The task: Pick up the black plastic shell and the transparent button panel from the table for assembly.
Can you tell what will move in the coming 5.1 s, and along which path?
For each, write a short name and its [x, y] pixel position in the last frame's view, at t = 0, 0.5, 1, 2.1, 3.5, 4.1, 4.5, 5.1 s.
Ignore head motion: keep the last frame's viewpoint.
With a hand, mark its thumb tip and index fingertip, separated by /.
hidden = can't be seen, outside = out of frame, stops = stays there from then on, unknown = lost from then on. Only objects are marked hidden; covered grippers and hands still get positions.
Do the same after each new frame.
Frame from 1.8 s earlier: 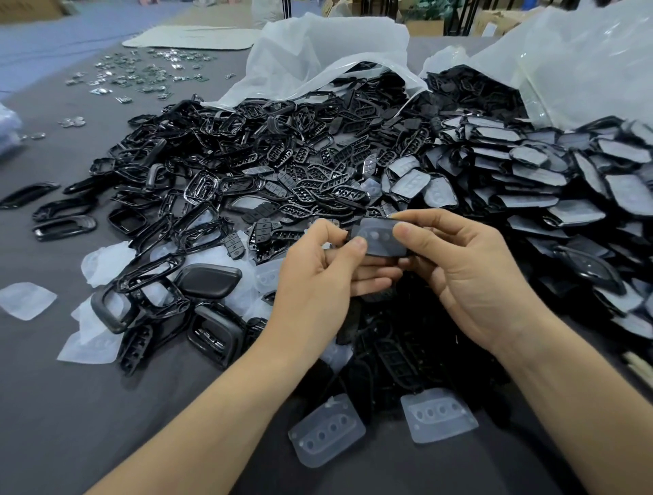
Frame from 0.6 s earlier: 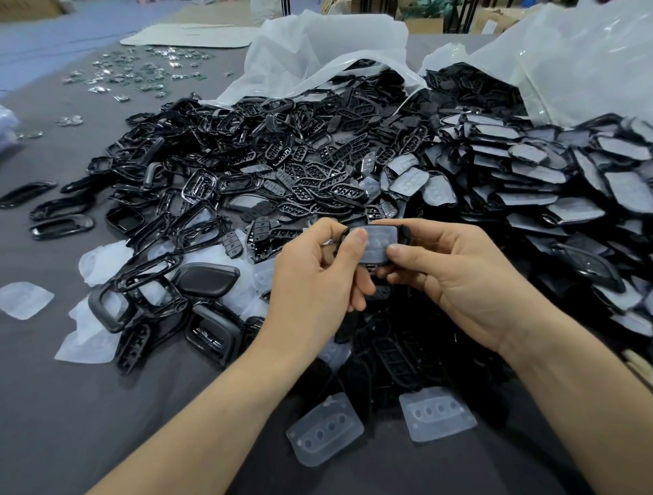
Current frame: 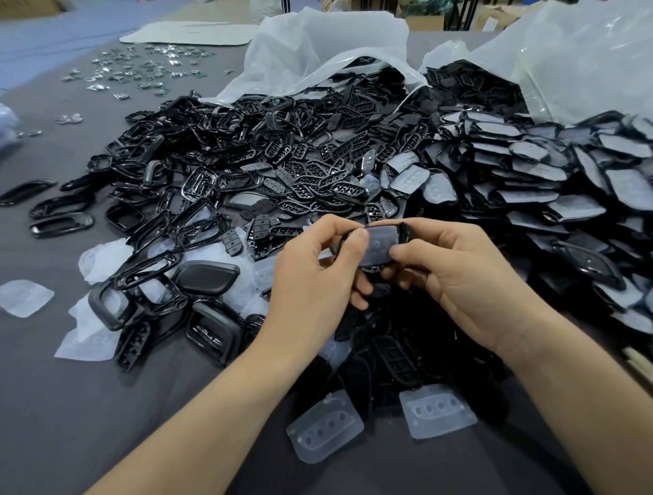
black key shell with buttons: [373, 246] [376, 253] [387, 232] [378, 228] [374, 238] [367, 242] [371, 235] [378, 236]
transparent button panel: [377, 245] [379, 253] [387, 232] hidden hidden hidden hidden hidden
left hand: [361, 231]/[373, 242] [363, 238]/[372, 250] [333, 209]/[367, 228] [352, 224]/[342, 192] [350, 234]/[346, 208] [341, 246]/[344, 215] [349, 239]/[372, 215] [356, 238]/[374, 210]
right hand: [386, 250]/[367, 233] [385, 231]/[369, 236] [401, 211]/[395, 209] [410, 234]/[397, 218] [404, 239]/[395, 228] [387, 242]/[383, 227] [404, 230]/[394, 220] [412, 224]/[397, 226]

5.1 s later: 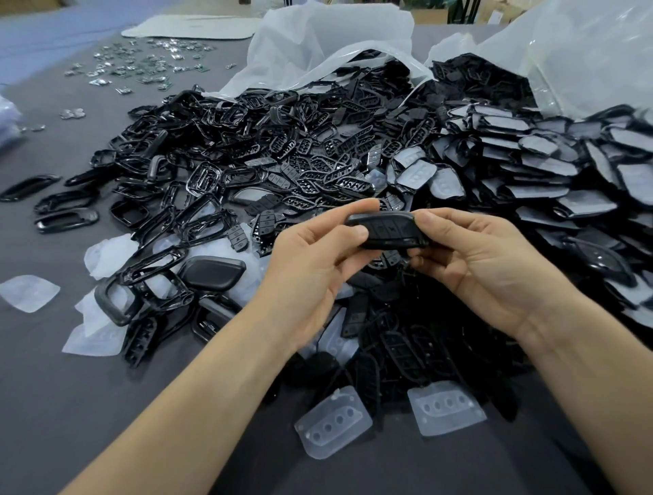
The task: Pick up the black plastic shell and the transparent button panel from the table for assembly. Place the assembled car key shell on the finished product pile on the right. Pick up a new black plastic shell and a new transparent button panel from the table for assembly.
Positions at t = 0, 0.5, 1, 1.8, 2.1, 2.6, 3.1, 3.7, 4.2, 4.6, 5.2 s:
black key shell with buttons: [387, 231] [441, 246] outside hidden hidden hidden hidden hidden hidden hidden hidden
transparent button panel: hidden [437, 245] outside hidden hidden hidden hidden hidden hidden hidden hidden
left hand: [365, 233]/[383, 205] [391, 258]/[440, 256] [376, 279]/[438, 265] [393, 295]/[416, 283] [323, 218]/[328, 198] [280, 180]/[296, 162] [312, 167]/[325, 157] [252, 148]/[255, 140] [231, 220]/[212, 189] [244, 159]/[229, 155] [326, 205]/[330, 164]
right hand: [422, 219]/[406, 221] [445, 245]/[431, 218] outside [457, 200]/[447, 201] [371, 224]/[371, 214] [374, 216]/[380, 226] [373, 221]/[387, 234] [375, 225]/[391, 236] [375, 228]/[392, 239] [380, 223]/[395, 235] [370, 218]/[384, 212]

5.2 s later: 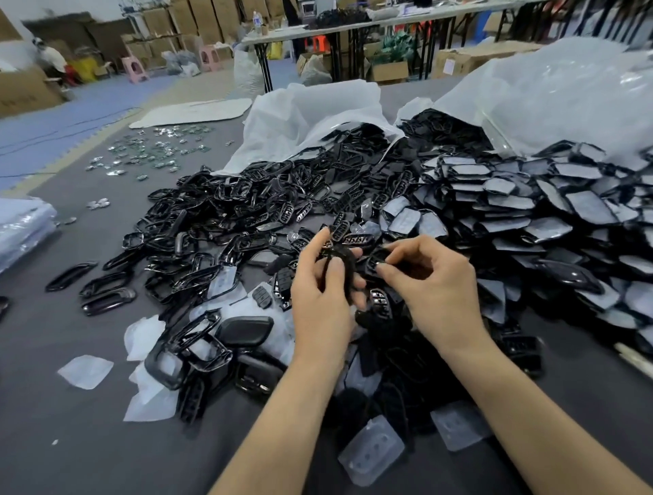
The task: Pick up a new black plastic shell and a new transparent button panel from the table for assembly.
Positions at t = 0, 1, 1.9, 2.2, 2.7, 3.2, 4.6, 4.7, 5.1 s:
black plastic shell frame: [338, 267] [358, 267] [389, 265] [395, 261] [384, 268] [393, 270] [436, 297] [452, 306] [454, 311]
black button insert: [377, 260] [379, 268] [386, 260] [392, 257] [383, 266] [391, 267] [434, 295] [450, 304] [453, 310]
left hand: [336, 258]/[336, 226] [374, 300]/[359, 231] [389, 290]/[404, 258] [393, 292]/[403, 256] [378, 279]/[389, 266] [393, 284]/[400, 270] [424, 298]/[432, 280] [440, 305]/[452, 286] [445, 308]/[453, 291]
right hand: [375, 264]/[386, 259] [380, 262]/[378, 261] [389, 252]/[390, 250] [393, 253]/[407, 248] [382, 270]/[383, 258] [392, 271]/[402, 266] [481, 317]/[446, 293] [474, 315]/[465, 283] [474, 316]/[457, 308]

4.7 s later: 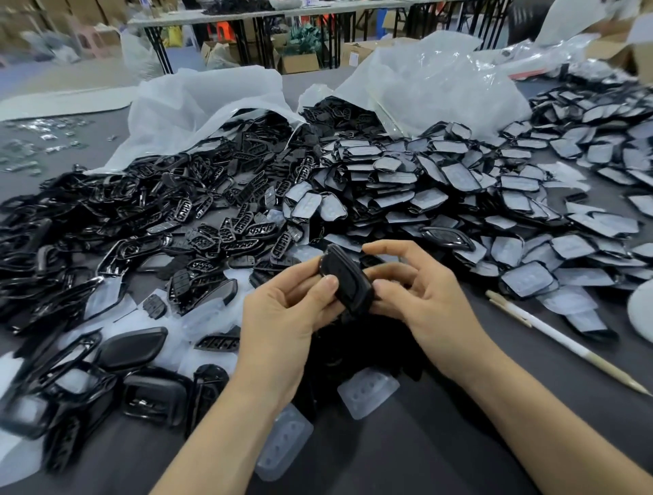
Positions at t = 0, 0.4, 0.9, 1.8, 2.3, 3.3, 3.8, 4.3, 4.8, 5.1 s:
black plastic shell frame: [346, 280] [347, 284] [351, 287] [351, 287] [362, 284] [362, 281] [343, 280] [349, 281] [357, 276] [362, 282]
black button insert: [344, 279] [346, 283] [351, 286] [349, 286] [360, 281] [351, 273] [345, 282] [348, 280] [356, 275] [361, 281]
left hand: [333, 281]/[342, 260] [338, 282]/[343, 266] [339, 283]/[344, 267] [345, 285]/[350, 279] [356, 295]/[369, 281] [360, 306]/[349, 250] [335, 284]/[331, 252] [343, 289]/[342, 260] [355, 296]/[357, 248] [363, 307]/[361, 249]
right hand: [370, 285]/[357, 256] [365, 286]/[351, 281] [370, 288]/[353, 284] [365, 291]/[358, 282] [356, 299]/[347, 275] [362, 289]/[367, 285] [369, 280]/[359, 272] [364, 296]/[360, 289] [362, 292]/[354, 268] [369, 279]/[364, 282]

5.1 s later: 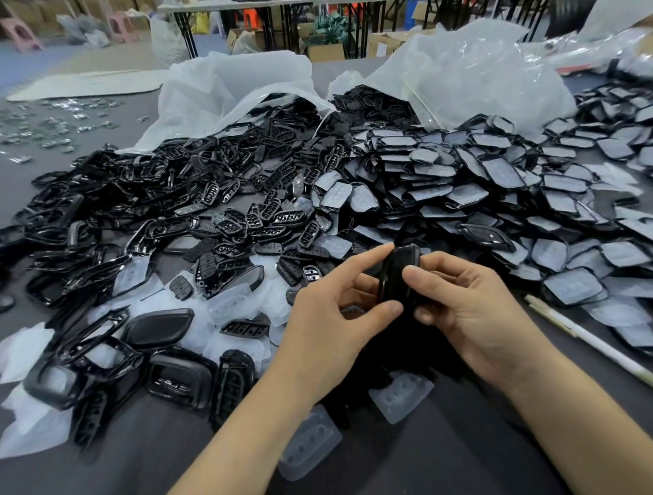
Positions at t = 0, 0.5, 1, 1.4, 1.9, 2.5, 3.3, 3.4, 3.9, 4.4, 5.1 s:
black plastic shell frame: [399, 278] [412, 259] [406, 269] [379, 271] [233, 246] [303, 260] [303, 264] [308, 266] [304, 265] [180, 243] [253, 242]
black button insert: [398, 277] [412, 259] [408, 270] [322, 258] [233, 245] [303, 257] [303, 261] [308, 263] [304, 262] [178, 241] [252, 240]
transparent button panel: hidden hidden hidden hidden hidden [333, 243] [341, 266] [341, 265] [347, 266] [344, 255] [339, 238]
left hand: [398, 304]/[401, 243] [394, 294]/[401, 278] [365, 283]/[379, 278] [375, 280]/[374, 235] [233, 247]/[235, 230] [307, 260]/[304, 233] [308, 265]/[309, 237] [312, 265]/[314, 238] [307, 263]/[307, 237] [183, 245]/[162, 218] [256, 239]/[251, 212]
right hand: [408, 276]/[402, 278] [430, 253]/[413, 253] [422, 245]/[385, 256] [383, 286]/[373, 271] [329, 247]/[323, 231] [343, 248]/[348, 244] [344, 264]/[346, 259] [343, 262]/[346, 259] [342, 259]/[332, 249] [280, 289]/[272, 279] [337, 215]/[337, 218]

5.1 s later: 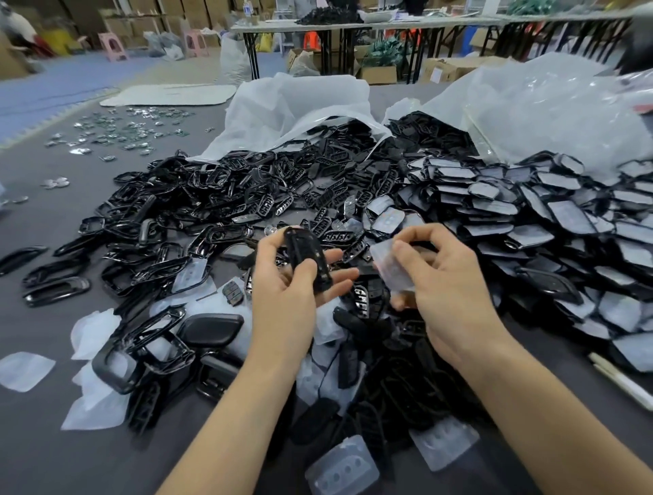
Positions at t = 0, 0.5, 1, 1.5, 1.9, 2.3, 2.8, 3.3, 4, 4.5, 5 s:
black plastic shell frame: [307, 259] [349, 280] [364, 284] [364, 285] [366, 288] [365, 289] [367, 284] stops
black button insert: [307, 257] [349, 277] [364, 281] stops
transparent button panel: [391, 265] [402, 270] [398, 271] [396, 260] [373, 280] [368, 283] [392, 262] [405, 253] [375, 281] [401, 260] [397, 266]
left hand: [310, 256]/[310, 231] [349, 281]/[362, 260] [358, 300]/[382, 267] [356, 303]/[383, 264] [351, 306]/[381, 263] [352, 309]/[371, 265] [361, 305]/[375, 261] [365, 304]/[378, 262] [363, 306]/[377, 262] [367, 304]/[383, 263] [368, 295]/[375, 256]
right hand: [392, 242]/[393, 245] [398, 257]/[409, 247] [396, 258]/[401, 259] [403, 254]/[409, 255] [379, 272]/[385, 274] [376, 275]/[380, 276] [401, 257]/[409, 260] [411, 249]/[419, 248] [381, 272]/[383, 268] [402, 259]/[413, 257] [393, 275]/[397, 250]

